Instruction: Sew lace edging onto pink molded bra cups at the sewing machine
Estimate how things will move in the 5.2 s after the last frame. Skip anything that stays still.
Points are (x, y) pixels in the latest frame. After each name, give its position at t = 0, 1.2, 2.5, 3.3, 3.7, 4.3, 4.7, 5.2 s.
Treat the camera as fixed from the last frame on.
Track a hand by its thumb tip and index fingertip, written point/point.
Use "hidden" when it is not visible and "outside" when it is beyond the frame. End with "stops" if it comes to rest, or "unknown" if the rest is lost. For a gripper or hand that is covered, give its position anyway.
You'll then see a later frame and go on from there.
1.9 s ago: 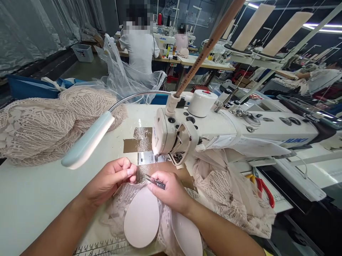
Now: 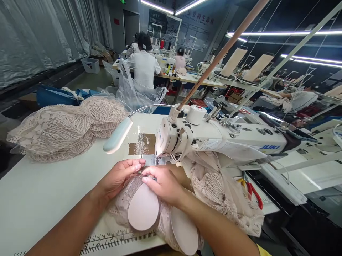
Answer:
pink lace bra with molded cups: (158, 211) (166, 204) (162, 195) (159, 193) (159, 191) (160, 189) stops
black thread snips: (149, 176) (163, 180) (162, 187) (160, 181) (159, 179) stops
left hand: (143, 165)/(147, 163) (156, 173)/(156, 171) (138, 172)/(133, 172) (143, 171)/(144, 167) (143, 167)/(141, 163) (142, 163)/(139, 162) (137, 162)/(136, 159) (138, 159)/(136, 156)
right hand: (145, 178)/(141, 177) (168, 179)/(164, 177) (168, 188)/(165, 186) (166, 179)/(161, 175) (166, 177)/(160, 170) (166, 180)/(160, 172) (167, 180)/(159, 170) (166, 177)/(161, 172)

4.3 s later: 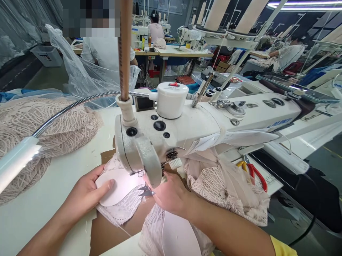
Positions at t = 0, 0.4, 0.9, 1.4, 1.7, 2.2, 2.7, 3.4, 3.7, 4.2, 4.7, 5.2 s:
pink lace bra with molded cups: (147, 206) (147, 206) (147, 204) (145, 227) (154, 240) (158, 244) (157, 243) (154, 238) (153, 238) (154, 238) (154, 229) (153, 229)
black thread snips: (147, 191) (147, 191) (147, 190) (154, 185) (155, 196) (155, 200) (156, 200) (155, 194) (154, 195) (155, 193) (157, 187) (150, 193)
left hand: (117, 181)/(115, 178) (111, 179)/(110, 175) (111, 176)/(109, 170) (108, 221)/(115, 193) (125, 250)/(122, 213) (105, 224)/(109, 203) (126, 210)/(123, 181) (131, 195)/(129, 206) (136, 204)/(134, 203) (135, 201)/(134, 205) (119, 187)/(119, 180) (128, 202)/(138, 180)
right hand: (155, 190)/(146, 181) (157, 189)/(144, 179) (154, 187)/(147, 182) (144, 192)/(139, 179) (145, 203)/(143, 208) (146, 208)/(138, 212) (147, 208)/(137, 211) (149, 200)/(146, 208) (148, 199)/(150, 209) (148, 198)/(141, 204) (155, 188)/(161, 193) (156, 193)/(147, 185)

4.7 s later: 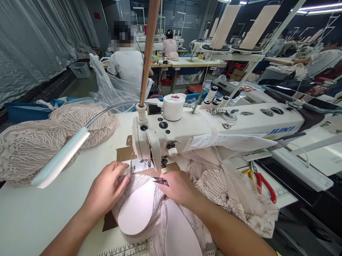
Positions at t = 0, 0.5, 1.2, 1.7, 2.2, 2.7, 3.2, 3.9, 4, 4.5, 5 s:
pink lace bra with molded cups: (156, 215) (155, 215) (156, 207) (155, 206) (155, 206) (156, 207) (155, 209) (152, 226) (154, 227) (156, 224) (156, 222)
black thread snips: (161, 181) (155, 186) (153, 187) (153, 187) (153, 186) (151, 186) (155, 183) (154, 187) (153, 189) (158, 184) (158, 184)
left hand: (130, 175)/(130, 171) (136, 190)/(145, 173) (131, 180)/(138, 179) (143, 181)/(149, 173) (144, 176)/(149, 171) (141, 175)/(143, 175) (140, 174)/(144, 172) (135, 188)/(130, 195) (139, 192)/(134, 196) (139, 195)/(138, 192) (138, 189)/(141, 193)
right hand: (159, 182)/(164, 187) (160, 186)/(153, 179) (160, 185)/(156, 182) (159, 186)/(159, 186) (159, 185)/(158, 186) (159, 185)/(157, 184) (160, 181)/(152, 178) (145, 197)/(142, 181) (145, 198)/(144, 193) (149, 189)/(162, 192) (150, 190)/(157, 195)

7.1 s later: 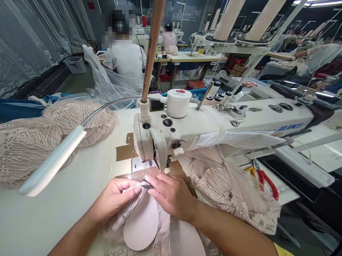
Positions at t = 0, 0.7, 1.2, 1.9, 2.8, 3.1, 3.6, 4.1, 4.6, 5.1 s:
black thread snips: (147, 185) (146, 184) (157, 186) (148, 183) (148, 185) (148, 186) (156, 187) (159, 185) (165, 177) (162, 186)
left hand: (142, 188)/(143, 197) (142, 188)/(142, 197) (145, 188)/(143, 197) (142, 186)/(144, 189) (142, 185)/(142, 191) (143, 187)/(144, 193) (143, 184)/(142, 195) (136, 189)/(137, 183) (139, 193)/(145, 193) (140, 202)/(146, 199)
right hand: (151, 189)/(145, 176) (153, 190)/(146, 178) (150, 192)/(146, 173) (153, 187)/(148, 174) (153, 189)/(146, 180) (152, 189)/(145, 182) (150, 194)/(158, 195) (154, 190)/(159, 193) (154, 179)/(153, 190) (155, 190)/(158, 197)

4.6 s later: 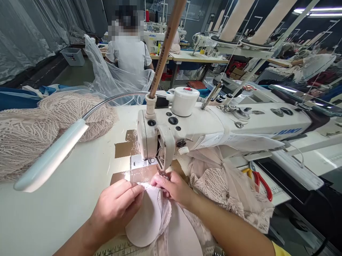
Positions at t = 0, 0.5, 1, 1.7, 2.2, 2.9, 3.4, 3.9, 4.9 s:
pink lace bra with molded cups: (161, 220) (159, 220) (157, 219) (157, 211) (156, 204) (158, 204) (157, 204) (158, 203) (21, 233)
black thread snips: (165, 176) (162, 185) (162, 181) (157, 183) (152, 181) (153, 182) (152, 182) (158, 180) (80, 182)
left hand: (138, 191)/(144, 191) (140, 199)/(146, 197) (137, 202)/(143, 200) (139, 184)/(146, 176) (138, 171)/(140, 172) (145, 176)/(150, 172) (143, 173)/(147, 172) (143, 170)/(144, 171) unknown
right hand: (154, 177)/(153, 188) (154, 189)/(158, 195) (153, 185)/(158, 193) (161, 183)/(155, 181) (158, 180)/(157, 178) (160, 181)/(160, 183) (159, 181)/(157, 183) (160, 183)/(159, 178) (75, 188)/(63, 188)

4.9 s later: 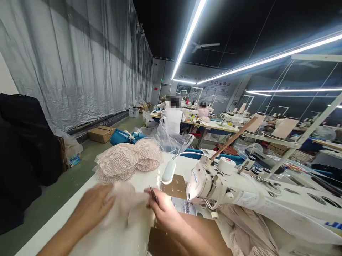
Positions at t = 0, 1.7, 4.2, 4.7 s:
pink lace bra with molded cups: (123, 213) hidden hidden outside
black thread snips: (154, 196) outside hidden hidden
right hand: (151, 199)/(145, 195) outside (228, 208)/(223, 203) (246, 247)/(232, 229)

